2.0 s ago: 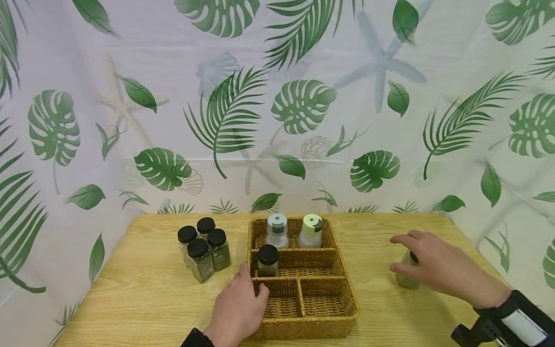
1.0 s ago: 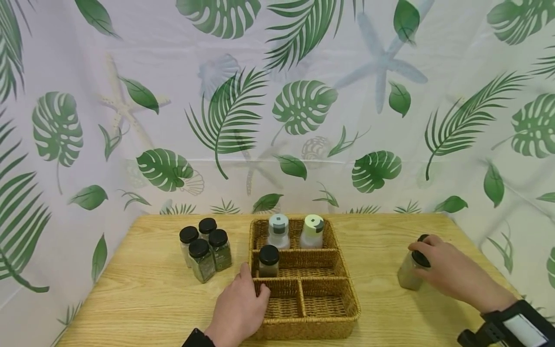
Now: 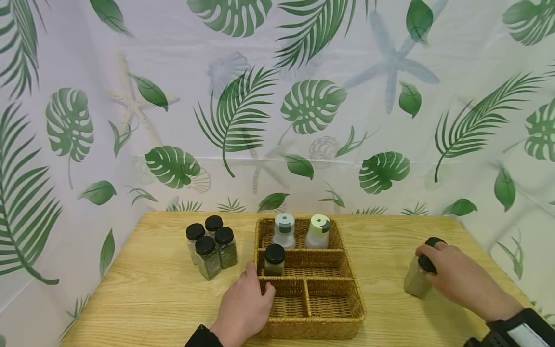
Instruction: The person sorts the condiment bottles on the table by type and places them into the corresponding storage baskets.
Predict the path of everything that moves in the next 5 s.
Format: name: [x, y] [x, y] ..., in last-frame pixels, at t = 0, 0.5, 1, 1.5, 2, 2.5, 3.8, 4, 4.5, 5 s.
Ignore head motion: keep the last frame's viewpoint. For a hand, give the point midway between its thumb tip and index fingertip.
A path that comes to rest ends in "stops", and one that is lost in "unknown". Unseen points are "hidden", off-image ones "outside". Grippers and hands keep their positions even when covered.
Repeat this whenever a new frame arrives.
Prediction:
black-lidded jar of beige powder: [421, 277] [413, 272] [390, 257] [367, 249] [341, 251] [320, 256] [303, 264] stops
right hand: [416, 258] [409, 252] [388, 238] [366, 231] [341, 234] [322, 240] [308, 251] [307, 250] [306, 250] [329, 245]

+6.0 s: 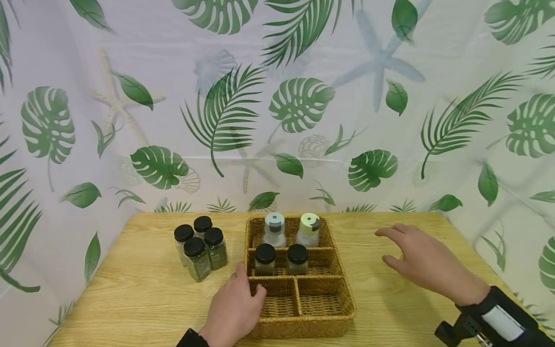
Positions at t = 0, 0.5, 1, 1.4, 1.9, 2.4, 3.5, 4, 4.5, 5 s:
black-lidded jar of brown powder: [412, 253] [412, 253] [412, 253] [410, 253] [409, 253] [409, 255] [390, 248] [372, 245] [351, 243] [333, 246]
right hand: [377, 241] [394, 237] [401, 235] [405, 239] [407, 239] [410, 239] [388, 234] [372, 230] [352, 226] [333, 231]

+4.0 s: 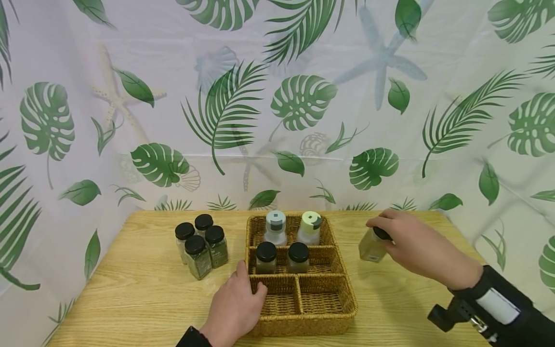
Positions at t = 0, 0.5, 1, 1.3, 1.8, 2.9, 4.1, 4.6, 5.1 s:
black-lidded jar of brown powder: [375, 244] [355, 241] [336, 245] [331, 250] [326, 258] stops
right hand: [373, 228] [354, 224] [334, 230] [331, 234] [327, 243] [323, 244] [337, 225] [330, 225] [327, 231]

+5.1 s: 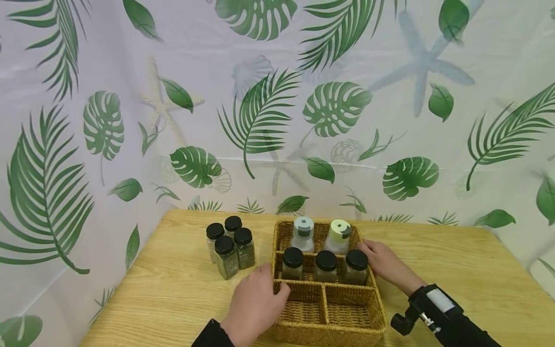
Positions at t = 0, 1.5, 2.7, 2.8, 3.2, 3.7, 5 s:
black-lidded jar of green herbs: [245, 249] [251, 245] [288, 238] [293, 240] [322, 252] [358, 270] [371, 302]
left hand: [287, 265] [261, 233] [302, 227] [308, 228] [337, 240] [363, 261] [379, 290]

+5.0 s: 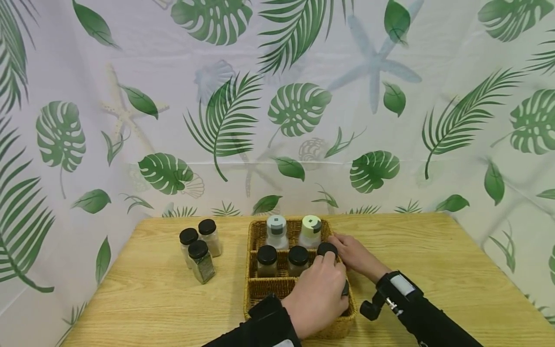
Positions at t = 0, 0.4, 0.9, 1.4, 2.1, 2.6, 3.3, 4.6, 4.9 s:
black-lidded jar of green herbs: [201, 261] [201, 261] [201, 261] [201, 261] [201, 259] [202, 260] [204, 262] [272, 252] [297, 259]
left hand: [347, 278] [347, 274] [313, 256] [257, 242] [217, 243] [217, 242] [220, 243] [286, 237] [307, 243]

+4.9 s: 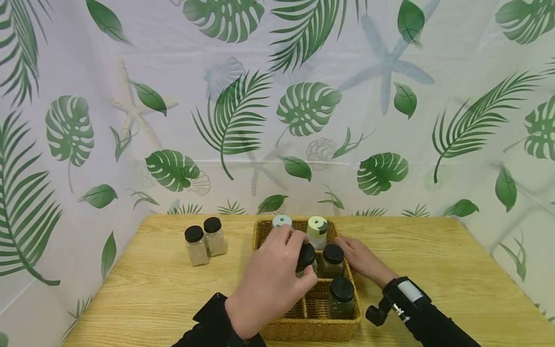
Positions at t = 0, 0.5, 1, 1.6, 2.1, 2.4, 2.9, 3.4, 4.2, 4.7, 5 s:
black-lidded jar of green herbs: [305, 261] [320, 272] [323, 282] [321, 293] [323, 295] stops
left hand: [315, 245] [330, 255] [332, 266] [328, 277] [328, 279] [330, 278] [305, 251] [257, 225] [230, 218] stops

